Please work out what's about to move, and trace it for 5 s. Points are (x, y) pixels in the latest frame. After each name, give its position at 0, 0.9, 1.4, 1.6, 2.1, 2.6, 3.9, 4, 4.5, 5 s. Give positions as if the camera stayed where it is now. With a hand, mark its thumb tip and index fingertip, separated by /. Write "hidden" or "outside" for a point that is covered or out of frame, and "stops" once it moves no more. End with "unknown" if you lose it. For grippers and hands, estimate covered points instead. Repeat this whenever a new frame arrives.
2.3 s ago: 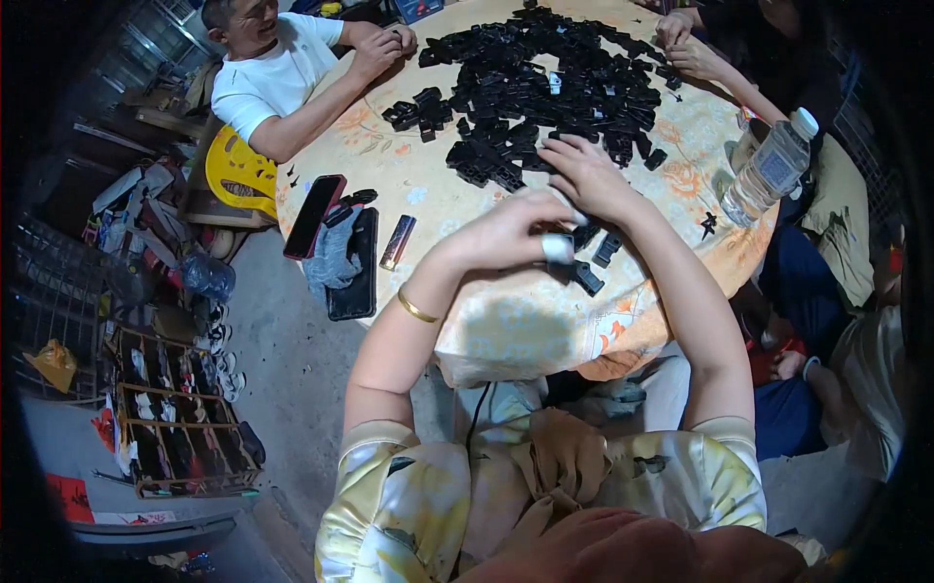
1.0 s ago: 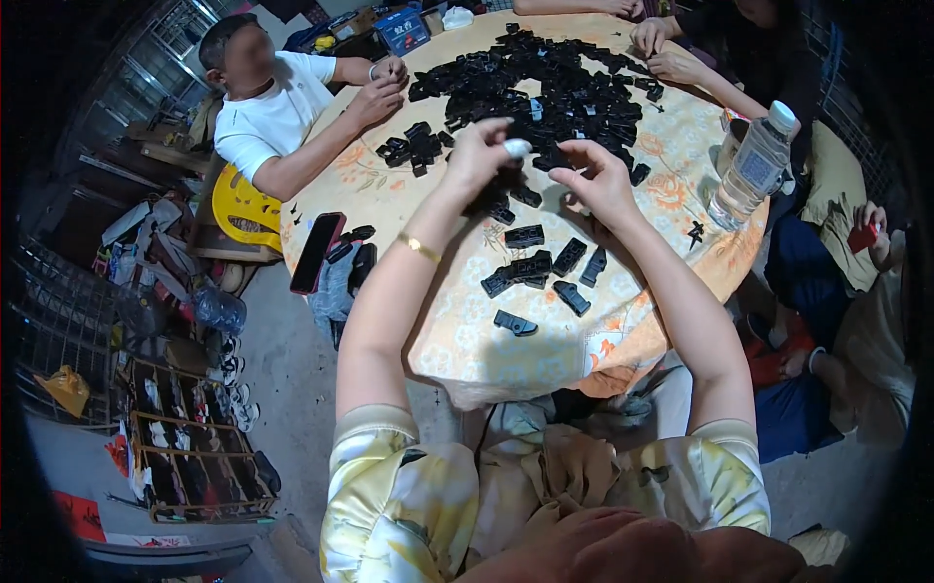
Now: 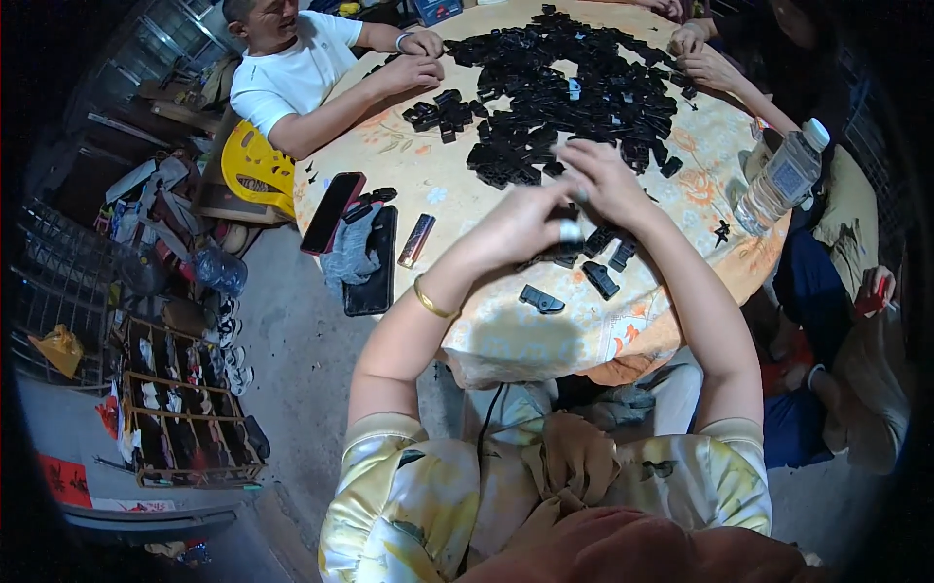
black plastic casing: hidden (451, 120) (547, 148) (553, 159) (562, 156) (537, 173) hidden hidden hidden hidden
left hand: (576, 226)/(574, 193) (464, 132)/(447, 125) (552, 160)/(554, 145) (554, 164)/(554, 148) (562, 171)/(561, 150) (560, 172)/(555, 149) (577, 103)/(578, 85) (569, 104)/(572, 89) (635, 106)/(638, 94) (636, 119)/(644, 103)
right hand: (570, 174)/(562, 154) (577, 190)/(575, 174) (571, 171)/(581, 153) (573, 181)/(577, 168) (575, 176)/(579, 149) (600, 153)/(598, 135) (583, 184)/(577, 167) (584, 184)/(580, 171) stops

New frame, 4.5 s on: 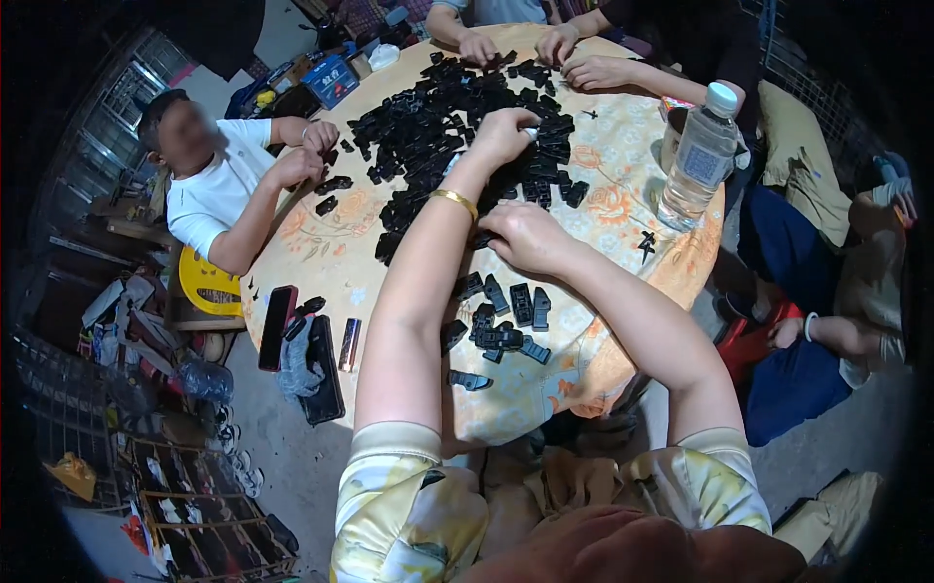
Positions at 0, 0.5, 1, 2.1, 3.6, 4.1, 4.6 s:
bunch of black plastic parts: (496, 326) (496, 326) (496, 326) (496, 326) (572, 462) hidden hidden
left hand: (537, 136)/(537, 122) (542, 148)/(547, 128) (437, 219)/(435, 187) (441, 255)/(436, 225) (565, 465)/(580, 442) (487, 276)/(463, 243) (482, 272)/(456, 241)
right hand: (498, 240)/(493, 229) (499, 241)/(497, 232) (482, 191)/(472, 181) (509, 244)/(500, 207) (597, 464)/(587, 448) (475, 199)/(469, 173) (423, 132)/(444, 107)

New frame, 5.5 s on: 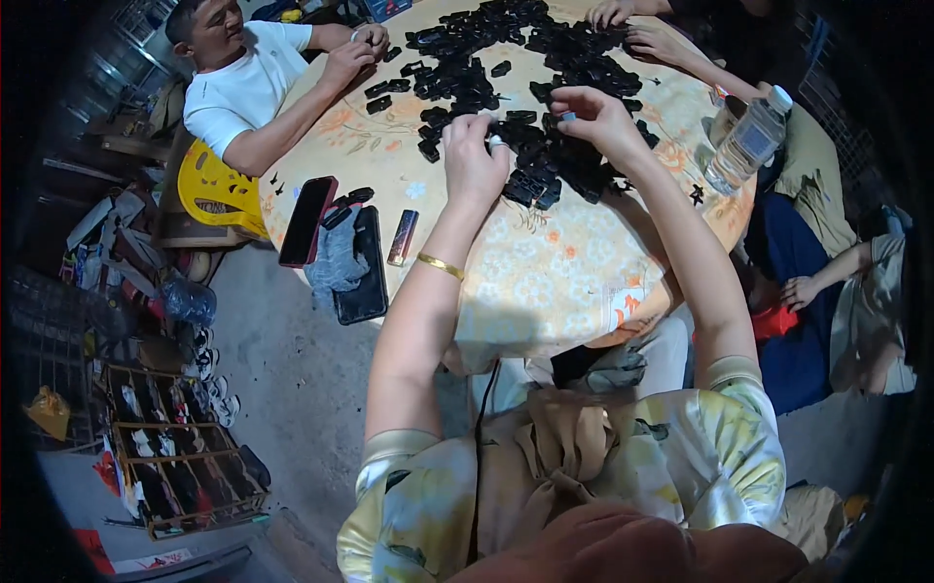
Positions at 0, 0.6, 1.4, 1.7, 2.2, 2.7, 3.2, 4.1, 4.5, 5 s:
black plastic casing: hidden (533, 186) (545, 160) (545, 152) (532, 150) (580, 236) (579, 246) stops
black plastic casing: hidden hidden hidden hidden hidden hidden (532, 177) (539, 145) (543, 154) (531, 154)
left hand: (502, 147)/(495, 124) (511, 182)/(507, 159) (507, 154)/(507, 140) (514, 160)/(515, 138) (528, 151)/(526, 134) (582, 245)/(583, 214) (529, 182)/(526, 166) (538, 164)/(541, 139) (539, 164)/(531, 133) (530, 159)/(521, 134)
right hand: (561, 125)/(552, 97) (563, 184)/(552, 172) (540, 162)/(529, 148) (540, 154)/(528, 141) (542, 157)/(526, 139) (570, 128)/(566, 118) (542, 126)/(532, 103) (554, 145)/(549, 125) (559, 157)/(556, 164) (548, 164)/(543, 147)

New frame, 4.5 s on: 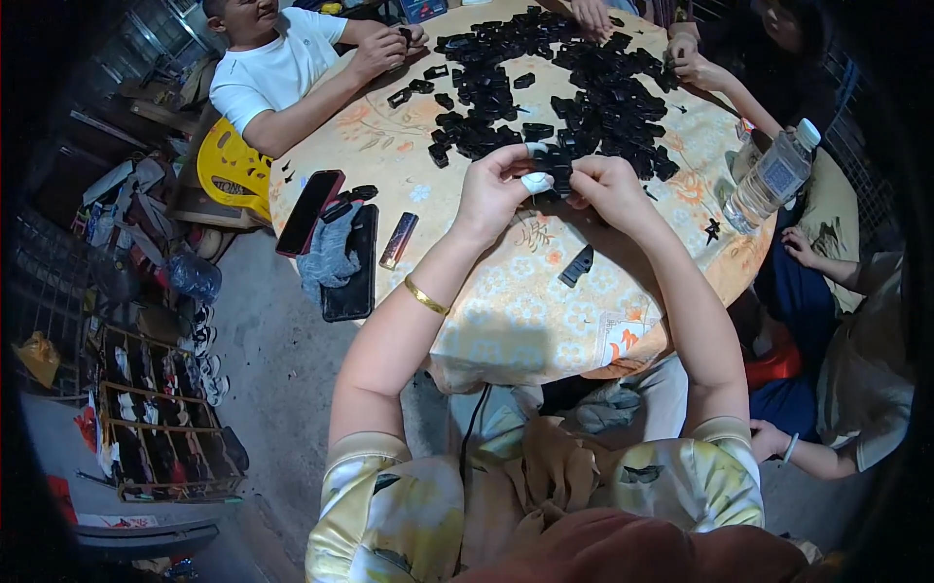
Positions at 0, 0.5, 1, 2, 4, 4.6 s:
black plastic casing: (552, 166) (537, 166) (570, 238) (562, 273) stops
black plastic casing: hidden hidden hidden (536, 160) (570, 246) (570, 246)
black plastic casing: hidden hidden hidden hidden (480, 140) (531, 149)
left hand: (548, 178)/(545, 146) (541, 173)/(534, 147) (578, 241)/(577, 226) (536, 164)/(543, 152) (487, 157)/(479, 141) (524, 157)/(529, 140)
right hand: (572, 174)/(568, 182) (558, 180)/(556, 163) (597, 136)/(592, 132) (575, 134)/(566, 112) (514, 109)/(511, 89) (542, 169)/(543, 140)

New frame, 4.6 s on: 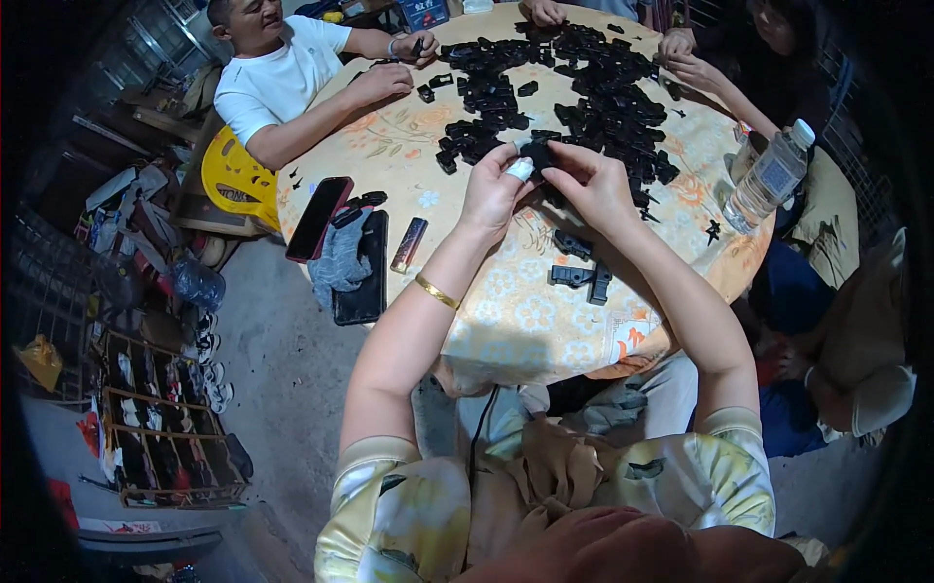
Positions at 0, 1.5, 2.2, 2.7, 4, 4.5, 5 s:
black plastic casing: (536, 156) (541, 242) stops
black plastic casing: hidden hidden (530, 152) (546, 158) (568, 280) stops
black plastic casing: hidden hidden hidden hidden (521, 169) (540, 156) (547, 163)
left hand: (529, 163)/(533, 147) (520, 183)/(515, 162) (541, 159)/(533, 145) (551, 173)/(548, 150) (516, 190)/(526, 172) (539, 165)/(543, 152) (550, 176)/(549, 159)
right hand: (546, 175)/(547, 147) (516, 100)/(522, 87) (567, 165)/(565, 154) (562, 180)/(561, 151) (612, 105)/(623, 102) (567, 167)/(569, 132) (560, 181)/(559, 145)

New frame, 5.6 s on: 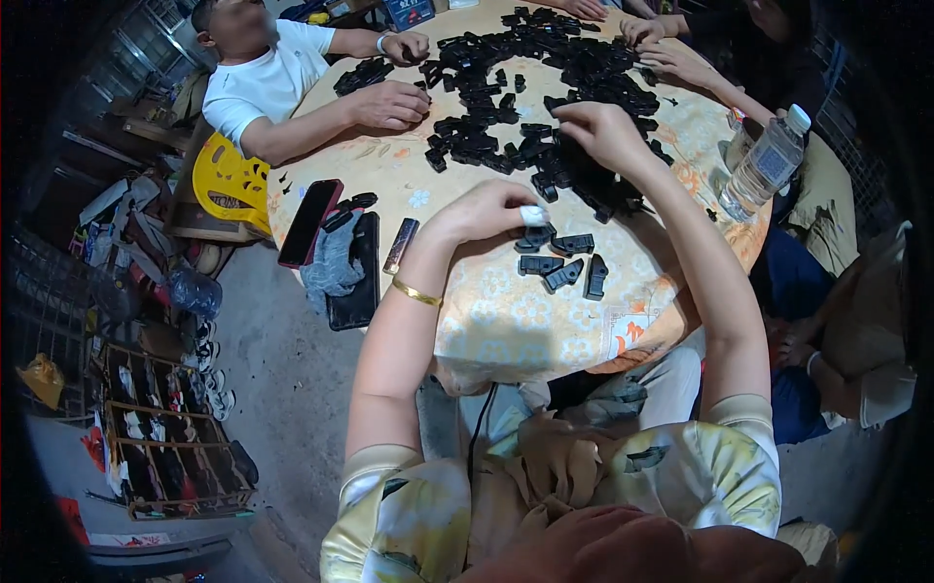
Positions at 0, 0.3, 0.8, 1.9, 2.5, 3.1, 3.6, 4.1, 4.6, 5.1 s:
black plastic casing: hidden (545, 190) (548, 179) (540, 167) (541, 213) hidden hidden hidden hidden hidden
left hand: (541, 218)/(537, 218) (535, 196)/(547, 178) (536, 192)/(541, 172) (544, 167)/(540, 148) (548, 195)/(547, 186) (573, 225)/(580, 191) (574, 199)/(580, 186) (556, 172)/(558, 159) (560, 186)/(560, 161) (567, 189)/(557, 152)
right hand: (561, 127)/(557, 110) (540, 156)/(537, 141) (562, 165)/(564, 150) (550, 191)/(548, 162) (626, 103)/(626, 98) (588, 78)/(587, 77) (612, 155)/(608, 132) (576, 182)/(573, 146) (579, 182)/(573, 152) (566, 182)/(569, 150)

